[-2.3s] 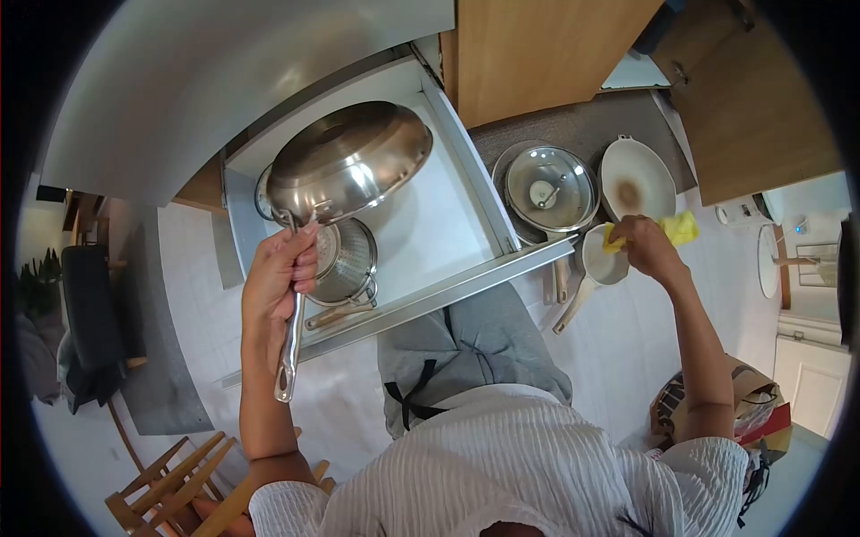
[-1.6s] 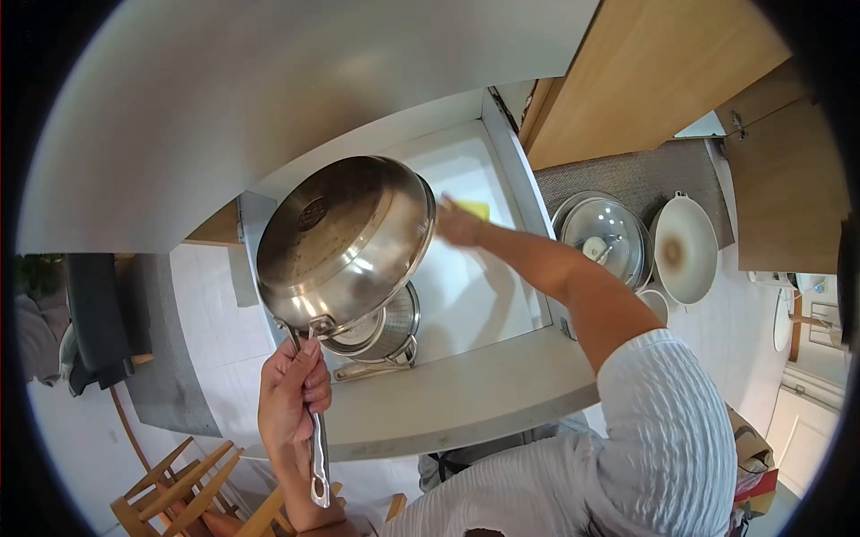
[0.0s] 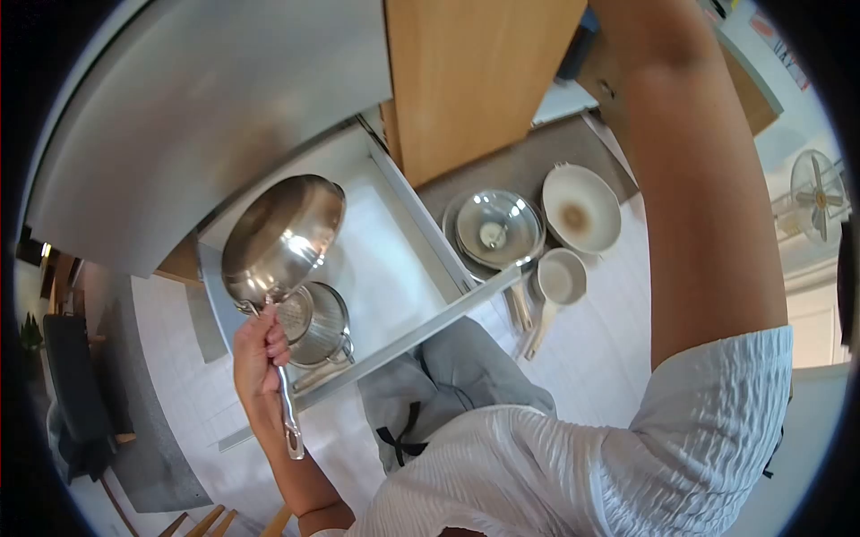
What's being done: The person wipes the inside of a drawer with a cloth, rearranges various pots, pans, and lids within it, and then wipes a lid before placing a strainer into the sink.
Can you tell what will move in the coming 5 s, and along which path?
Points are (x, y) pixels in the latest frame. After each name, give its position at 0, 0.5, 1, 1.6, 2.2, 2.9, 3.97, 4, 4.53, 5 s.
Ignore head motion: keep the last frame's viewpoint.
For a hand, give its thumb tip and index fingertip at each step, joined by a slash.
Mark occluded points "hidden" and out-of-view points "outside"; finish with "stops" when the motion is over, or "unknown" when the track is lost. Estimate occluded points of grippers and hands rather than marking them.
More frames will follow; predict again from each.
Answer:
stainless steel frying pan: hidden (317, 236) (322, 237) (265, 264) (250, 292) (269, 246) (258, 258) (256, 258) (229, 280) (224, 308)
small cream saucepan: (562, 277) (562, 277) (566, 277) (476, 151) (348, 219) (364, 253) (341, 247) (341, 247) (348, 263) (323, 253)

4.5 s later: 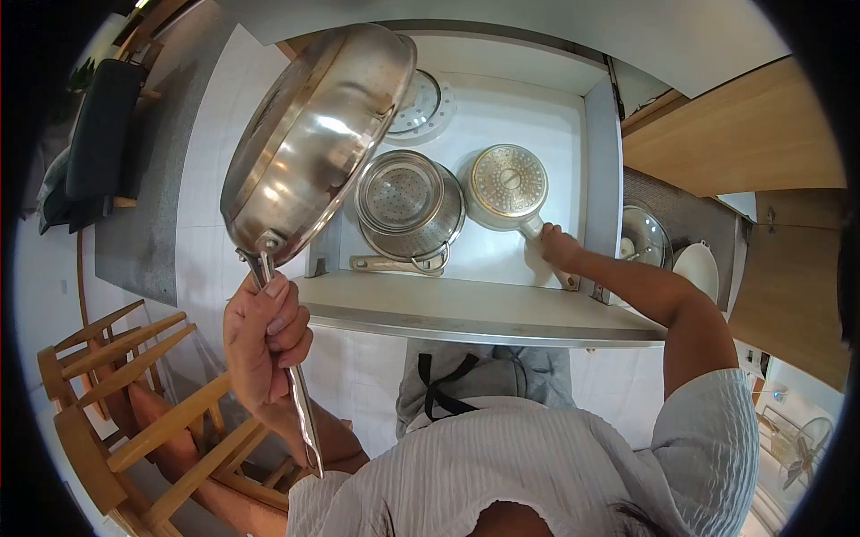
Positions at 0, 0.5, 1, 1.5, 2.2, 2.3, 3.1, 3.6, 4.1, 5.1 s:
stainless steel frying pan: (317, 141) (281, 185) (268, 199) (329, 174) (336, 178) (337, 180) (346, 168) (339, 181) (319, 189) (311, 196)
small cream saucepan: (505, 187) (470, 212) stops
steel colander: (408, 204) (401, 201) (431, 152) (546, 98) (528, 130) (515, 140) (532, 126) (538, 122) (534, 132) (534, 132)
small glass lid with beige knob: (414, 102) (414, 102) (414, 102) (414, 102) (414, 102) (414, 102) (414, 102) (414, 102) (400, 89) (470, 205)
left hand: (273, 274)/(276, 289) (260, 319)/(263, 322) (255, 337)/(256, 341) (300, 299)/(298, 310) (307, 295)/(305, 303) (305, 297)/(304, 305) (316, 281)/(313, 294) (310, 294)/(309, 300) (291, 306)/(290, 308) (285, 314)/(287, 319)
right hand: (545, 245)/(550, 234) (460, 205)/(451, 211) (500, 151)/(490, 149) (598, 98)/(591, 94) (566, 145)/(560, 141) (557, 153)/(549, 148) (576, 135)/(572, 131) (601, 113)/(589, 120) (416, 79)/(402, 71) (482, 207)/(476, 195)

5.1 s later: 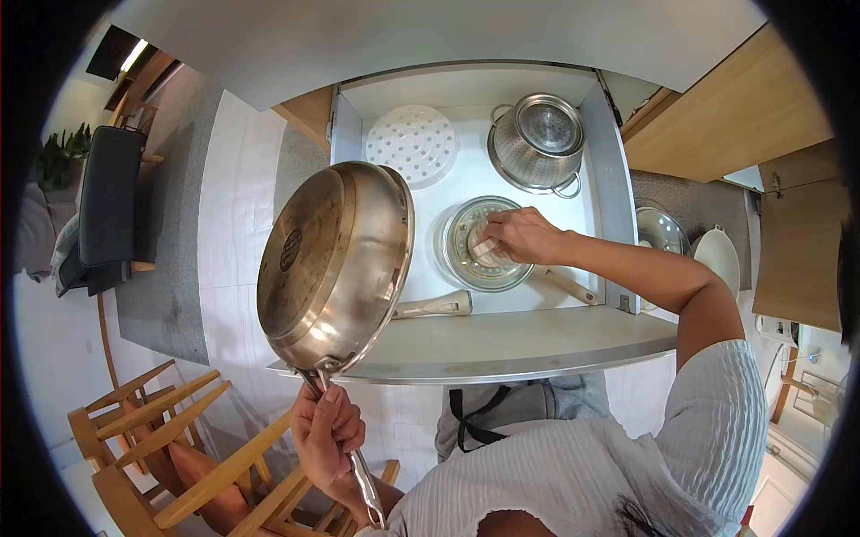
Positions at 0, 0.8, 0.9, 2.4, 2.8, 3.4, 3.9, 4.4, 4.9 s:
stainless steel frying pan: (336, 268) (333, 240) (332, 239) (503, 284) (564, 307) (587, 319) (600, 314) (584, 249) (476, 164)
white perforated steamer insert: (411, 145) (404, 135) (406, 131) (546, 128) stops
large cream pan with scorched base: (716, 260) (716, 260) (716, 260) (716, 260) (716, 260) (716, 260) (718, 282) stops
left hand: (329, 384)/(331, 389) (325, 355)/(321, 358) (326, 356)/(321, 360) (430, 410)/(424, 436) (478, 433)/(475, 453) (493, 444)/(491, 465) (519, 435)/(512, 459) (535, 350)/(519, 385) (454, 202)/(434, 208)
right hand: (501, 245)/(494, 234) (429, 179)/(403, 145) (426, 170)/(407, 139) (711, 252)/(705, 252) (668, 299)/(680, 293) (708, 308)/(716, 300) (696, 302)/(707, 293) (690, 302)/(695, 294) (695, 300)/(700, 292)

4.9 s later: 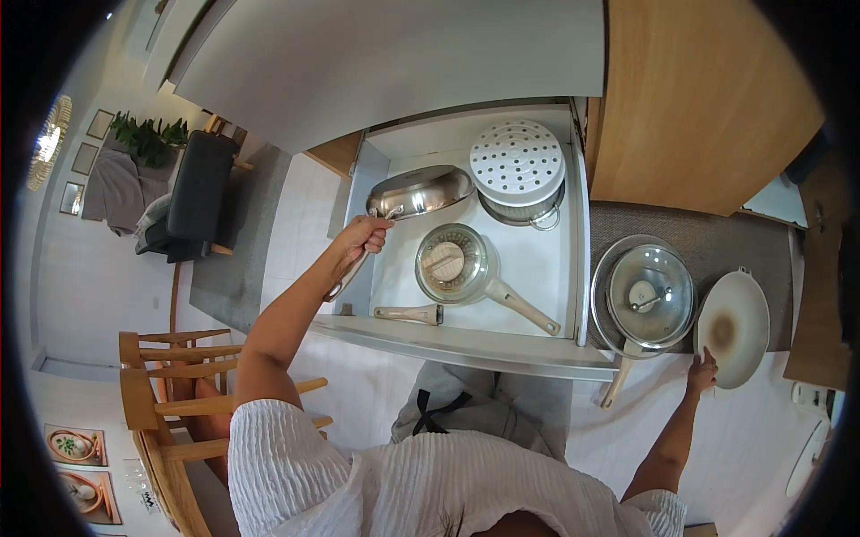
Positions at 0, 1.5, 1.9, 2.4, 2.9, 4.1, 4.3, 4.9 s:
stainless steel frying pan: (419, 193) (423, 195) (426, 196) (424, 198) (398, 283) stops
small cream saucepan: (460, 264) (470, 277) (466, 284) stops
small glass lid with beige knob: (450, 263) (460, 272) (456, 279) stops
large cream pan with scorched base: (732, 329) (721, 313) (721, 313) (737, 328) (754, 335) (381, 250) (368, 224) (394, 198)
left hand: (392, 219)/(374, 222) (408, 234)/(404, 239) (413, 237)/(411, 241) (410, 248)/(402, 249) (381, 234)/(377, 227) (304, 247)/(317, 238) (322, 225)/(334, 219) (356, 196)/(366, 191)
right hand: (702, 352)/(710, 343) (513, 306)/(509, 282) (514, 302)/(517, 279) (711, 332)/(714, 328) (741, 345)/(747, 344) (508, 232)/(492, 221) (445, 222)/(435, 213) (452, 209)/(442, 202)

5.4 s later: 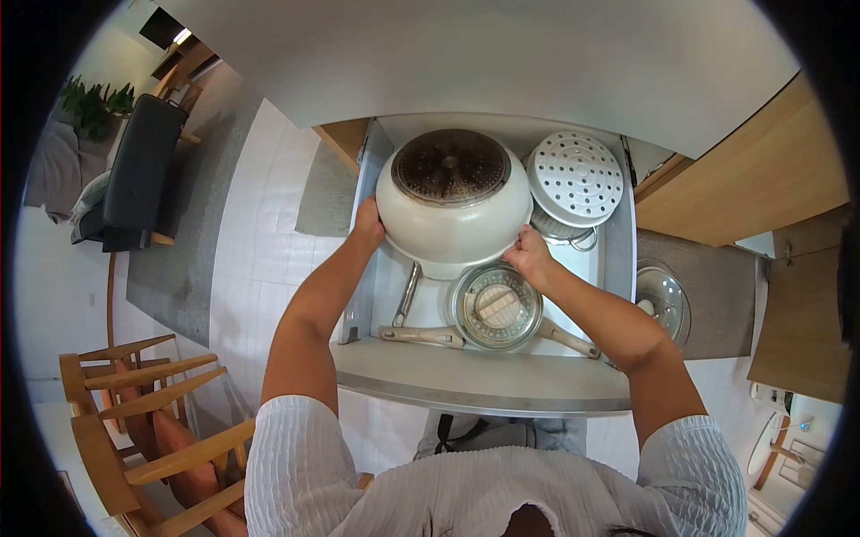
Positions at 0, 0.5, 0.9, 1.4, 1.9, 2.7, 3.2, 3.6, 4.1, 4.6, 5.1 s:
large glass lid with metal handle: (658, 301) (658, 301) (658, 301) (658, 301) (659, 316) (769, 321) (699, 372) (544, 373) (476, 263) (443, 203) (441, 202)
left hand: (384, 192)/(396, 184) (385, 227)/(389, 221) (394, 222)/(390, 218) (391, 217)/(399, 213) (369, 206)/(367, 212) (775, 403)/(788, 384) outside (343, 462)/(403, 472) (340, 249)/(346, 237) (452, 177)/(455, 181) (450, 177)/(448, 182)
right hand: (513, 217)/(502, 209) (499, 231)/(496, 225) (609, 217)/(595, 218) (712, 337)/(706, 333) (672, 351)/(665, 359) (817, 335)/(816, 342) unknown

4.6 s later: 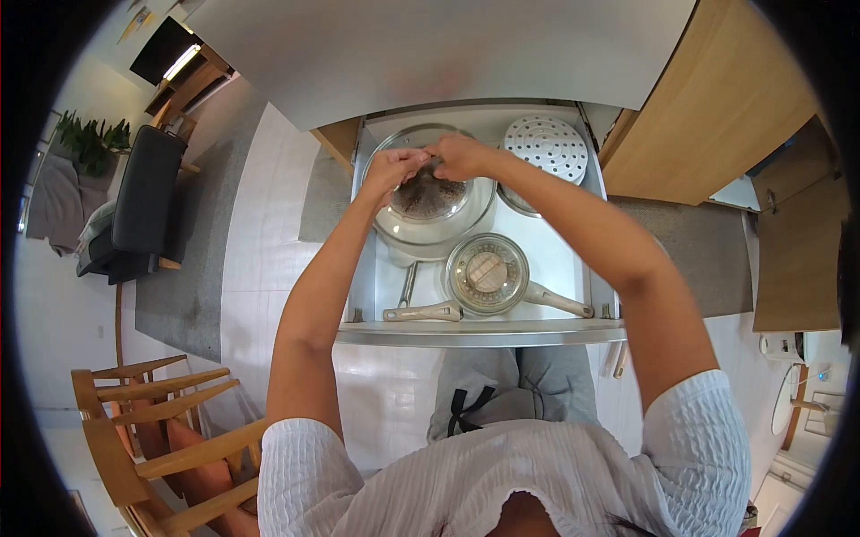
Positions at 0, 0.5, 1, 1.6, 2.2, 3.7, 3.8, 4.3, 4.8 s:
small cream saucepan: (486, 275) (486, 275) (486, 275) (496, 276) (503, 263) (515, 227) (519, 231) (540, 248) (546, 250)
small glass lid with beige knob: (486, 273) (486, 273) (486, 273) (492, 274) (490, 261) (543, 222) (544, 226) (551, 242) (552, 244)
left hand: (429, 153)/(432, 158) (430, 161)/(430, 167) (433, 163)/(426, 168) (468, 251)/(458, 255) (468, 246)/(462, 247) (554, 210)/(558, 213) (558, 213)/(564, 214) (571, 227)/(584, 227) (573, 229)/(588, 232)
right hand: (438, 167)/(434, 154) (661, 191)/(654, 188) (546, 285)/(542, 275) (534, 301)/(535, 281) (554, 286)/(559, 266) (482, 246)/(481, 266) (484, 250)/(484, 269) (492, 256)/(488, 271) (499, 256)/(490, 271)

